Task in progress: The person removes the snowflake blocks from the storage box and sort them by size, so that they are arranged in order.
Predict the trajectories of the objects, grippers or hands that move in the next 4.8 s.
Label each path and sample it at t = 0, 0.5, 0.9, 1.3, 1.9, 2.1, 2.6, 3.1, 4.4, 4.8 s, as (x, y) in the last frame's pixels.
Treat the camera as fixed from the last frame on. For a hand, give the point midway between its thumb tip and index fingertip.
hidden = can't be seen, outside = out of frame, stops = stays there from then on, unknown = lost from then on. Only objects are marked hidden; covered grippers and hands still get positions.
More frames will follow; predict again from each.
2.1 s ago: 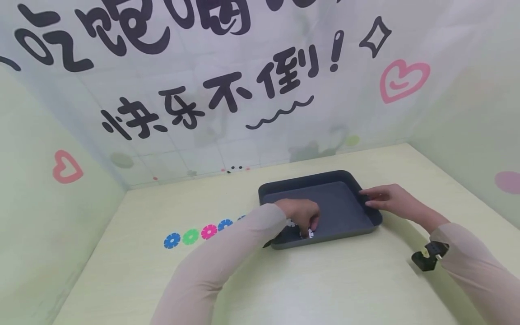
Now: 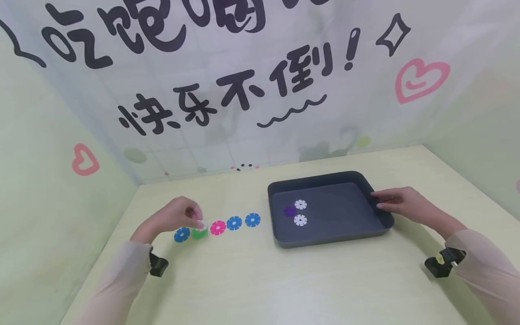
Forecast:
white snowflake block: (201, 226) (168, 239) stops
left hand: (201, 226) (168, 239) (166, 239) (167, 237) (172, 230) (186, 224) (230, 217) (275, 212) (303, 219) (302, 221)

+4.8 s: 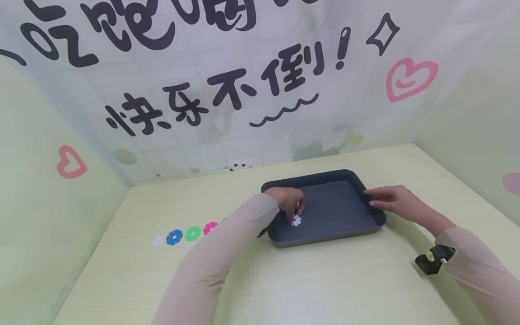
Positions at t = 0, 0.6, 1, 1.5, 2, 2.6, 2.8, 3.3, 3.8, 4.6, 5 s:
white snowflake block: (296, 220) (297, 220) (296, 220) (286, 219) (256, 208) (205, 218) (188, 223) (154, 237) (144, 245) stops
left hand: (295, 220) (297, 222) (297, 221) (289, 216) (257, 207) (205, 216) (188, 221) (154, 235) (142, 244) (143, 243) (145, 236)

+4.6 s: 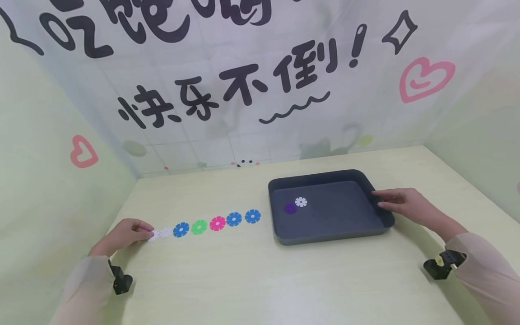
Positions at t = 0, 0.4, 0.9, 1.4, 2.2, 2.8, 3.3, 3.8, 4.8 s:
white snowflake block: (301, 201) (301, 201) (301, 201) (301, 201) (301, 201) (301, 202) (303, 202) (302, 201) (279, 194)
left hand: (151, 235) (153, 228) (186, 211) (232, 202) (295, 198) (307, 200) (305, 202) (304, 202) (281, 194)

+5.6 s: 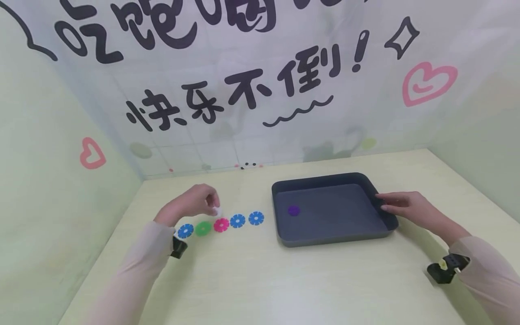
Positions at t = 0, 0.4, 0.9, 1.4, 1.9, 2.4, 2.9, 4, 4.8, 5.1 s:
white snowflake block: (218, 212) (177, 227) (147, 238) stops
left hand: (217, 212) (177, 228) (145, 238) (142, 239) (144, 238) (158, 223) (195, 211) (285, 206) (296, 210) (295, 211)

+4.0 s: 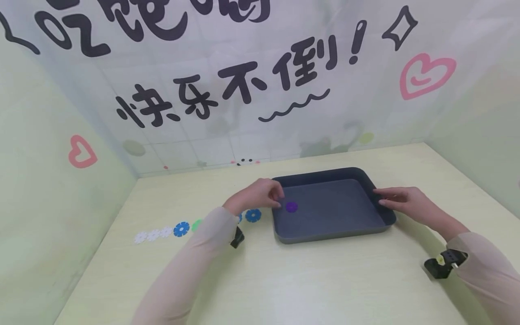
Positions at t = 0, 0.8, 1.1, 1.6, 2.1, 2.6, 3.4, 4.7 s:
purple snowflake block: (292, 207) (292, 207) (293, 206) (293, 207) (293, 207) (293, 209) (285, 202) (163, 221)
left hand: (282, 203) (293, 206) (292, 207) (291, 207) (292, 208) (293, 210) (284, 200) (159, 221)

